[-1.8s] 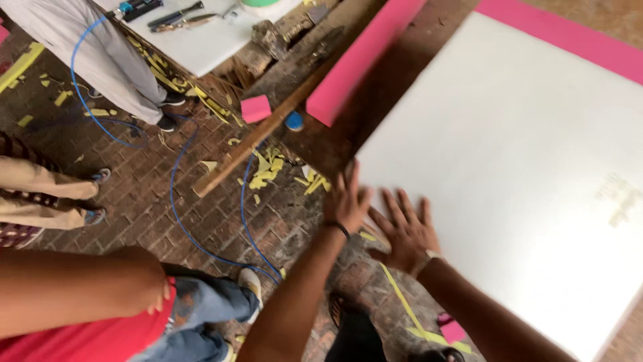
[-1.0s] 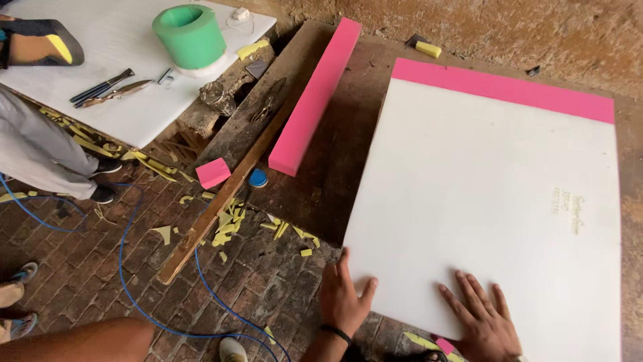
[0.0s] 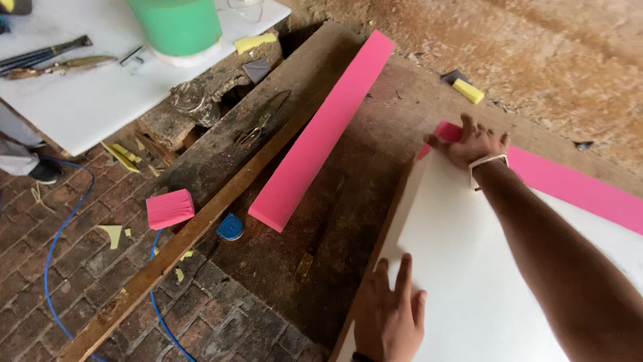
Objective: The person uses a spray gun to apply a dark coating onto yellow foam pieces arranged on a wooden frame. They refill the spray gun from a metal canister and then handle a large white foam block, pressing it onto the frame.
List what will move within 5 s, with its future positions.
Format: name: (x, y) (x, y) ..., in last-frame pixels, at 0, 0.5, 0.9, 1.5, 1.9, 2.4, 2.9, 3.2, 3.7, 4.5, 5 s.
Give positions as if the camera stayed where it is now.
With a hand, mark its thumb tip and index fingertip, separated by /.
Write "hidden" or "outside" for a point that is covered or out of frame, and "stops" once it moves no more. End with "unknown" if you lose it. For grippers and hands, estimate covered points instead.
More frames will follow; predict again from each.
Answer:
large white foam block with pink edge on a wooden frame: (532, 312) (532, 312) (532, 312) (532, 312) (532, 312) (532, 312) (521, 302) (492, 300) (459, 311) (486, 336) (473, 327)
left hand: (424, 290)/(400, 252) (427, 289)/(405, 252) (428, 284)/(408, 250) (420, 277)/(403, 246) (424, 283)/(403, 248) outside outside/(388, 357) outside outside outside outside
right hand: (429, 140)/(467, 118) (434, 154)/(454, 138) (435, 160)/(450, 145) (406, 187)/(433, 150) (385, 229)/(416, 182) (408, 351)/(422, 291) outside outside outside outside (637, 257)/(614, 244)

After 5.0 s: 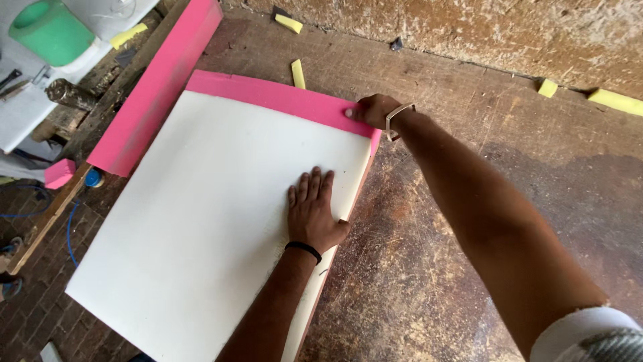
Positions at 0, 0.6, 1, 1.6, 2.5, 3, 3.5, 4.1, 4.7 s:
left hand: (343, 222)/(326, 169) (346, 225)/(330, 172) (346, 224)/(330, 172) (318, 286)/(314, 232) outside/(265, 359) outside outside/(196, 343) (148, 301)/(121, 273) (129, 247)/(113, 211)
right hand: (344, 112)/(355, 107) (350, 122)/(356, 119) (350, 121)/(354, 116) (299, 200)/(298, 169) (247, 332)/(253, 285) outside outside (92, 346)/(61, 308) (94, 259)/(80, 234)

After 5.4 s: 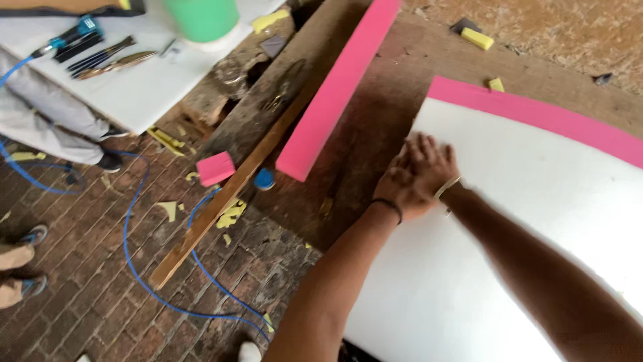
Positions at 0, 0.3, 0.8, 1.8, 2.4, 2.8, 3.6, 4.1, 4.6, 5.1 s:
large white foam block with pink edge on a wooden frame: (517, 241) (517, 241) (503, 255) (487, 246) (547, 257) (579, 319) (504, 298) (512, 291) stops
left hand: (436, 193)/(427, 156) (432, 198)/(424, 160) (447, 306)/(426, 254) outside/(380, 353) (444, 219)/(413, 188) (597, 339)/(611, 297) (445, 338)/(437, 296) (441, 350)/(442, 310) (397, 311)/(391, 272) (439, 354)/(421, 303)
right hand: (398, 169)/(408, 135) (385, 184)/(404, 148) (450, 254)/(460, 215) (556, 139)/(580, 121) outside outside outside/(487, 318) (450, 361)/(464, 316) stops

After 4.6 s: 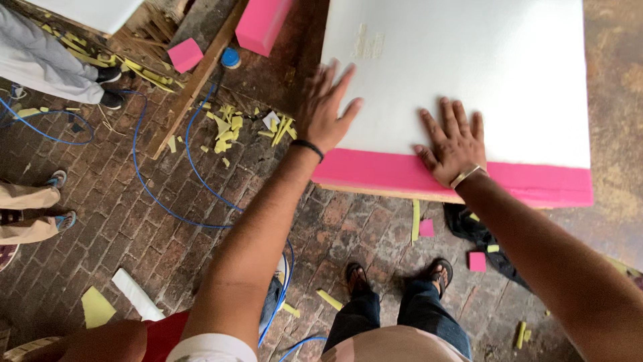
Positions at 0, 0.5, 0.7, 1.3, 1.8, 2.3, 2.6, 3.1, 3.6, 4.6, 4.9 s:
large white foam block with pink edge on a wooden frame: (457, 75) (457, 75) (457, 75) (457, 75) (466, 77) (502, 65) (515, 55) (518, 55) (518, 76) (530, 73) (540, 83)
left hand: (366, 112)/(356, 77) (406, 144)/(388, 110) (421, 154)/(406, 117) (422, 162)/(408, 121) (345, 153)/(320, 128) (393, 171)/(374, 148) (448, 170)/(432, 130) (456, 179)/(441, 144) (519, 236)/(512, 175) (449, 129)/(452, 104) (424, 48)/(399, 14)
right hand: (414, 143)/(423, 107) (416, 140)/(424, 104) (415, 144)/(424, 105) (534, 165)/(553, 126) (525, 169)/(545, 132) (523, 153)/(539, 116) (434, 168)/(448, 131) (431, 183)/(448, 143) (507, 200)/(518, 156) (433, 181)/(464, 142) (469, 171)/(474, 131)

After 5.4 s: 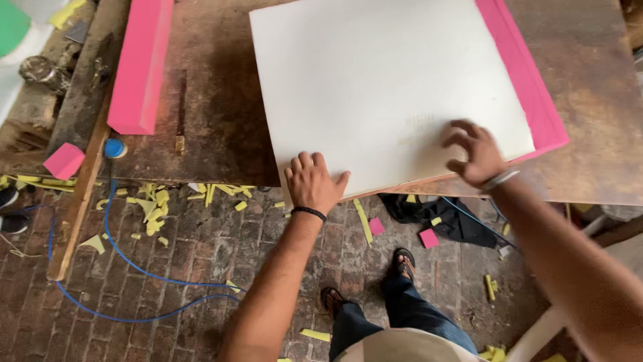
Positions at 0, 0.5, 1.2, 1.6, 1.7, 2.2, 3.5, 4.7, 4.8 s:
large white foam block with pink edge on a wooden frame: (397, 90) (417, 92) (405, 111) (348, 110) (331, 94) (344, 83) stops
left hand: (346, 174)/(317, 158) (364, 184)/(355, 147) (303, 166)/(284, 177) (354, 226)/(327, 226) (366, 213)/(343, 211) (323, 206)/(322, 198) (230, 143)/(212, 123) (231, 96)/(211, 55) (233, 95)/(212, 54)
right hand: (447, 168)/(434, 142) (368, 181)/(377, 146) (423, 194)/(463, 166) (427, 122)/(436, 95) (406, 113)/(425, 75) (385, 192)/(398, 158) (309, 180)/(313, 142) (206, 89)/(223, 47) (196, 86)/(212, 41)

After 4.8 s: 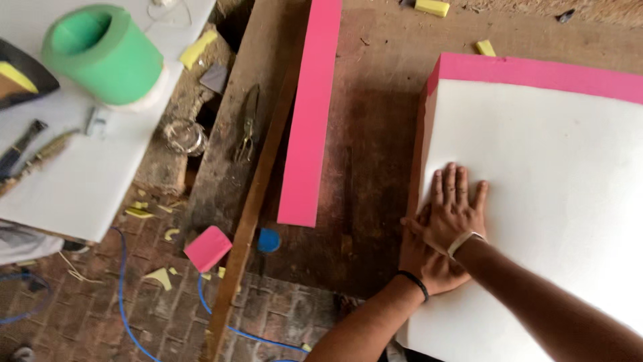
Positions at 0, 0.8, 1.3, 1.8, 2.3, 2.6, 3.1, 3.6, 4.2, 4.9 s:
left hand: (484, 258)/(457, 195) (476, 179)/(475, 131) (476, 170)/(460, 129) (481, 166)/(458, 128) (482, 229)/(455, 187) (484, 303)/(459, 248) (395, 271)/(398, 255) (457, 270)/(442, 232) (475, 311)/(441, 262) (523, 275)/(504, 229)
right hand: (403, 215)/(438, 165) (404, 168)/(436, 123) (438, 125)/(467, 91) (405, 110)/(436, 66) (424, 139)/(436, 97) (442, 214)/(450, 175) (449, 251)/(457, 212) (455, 277)/(463, 234) outside outside

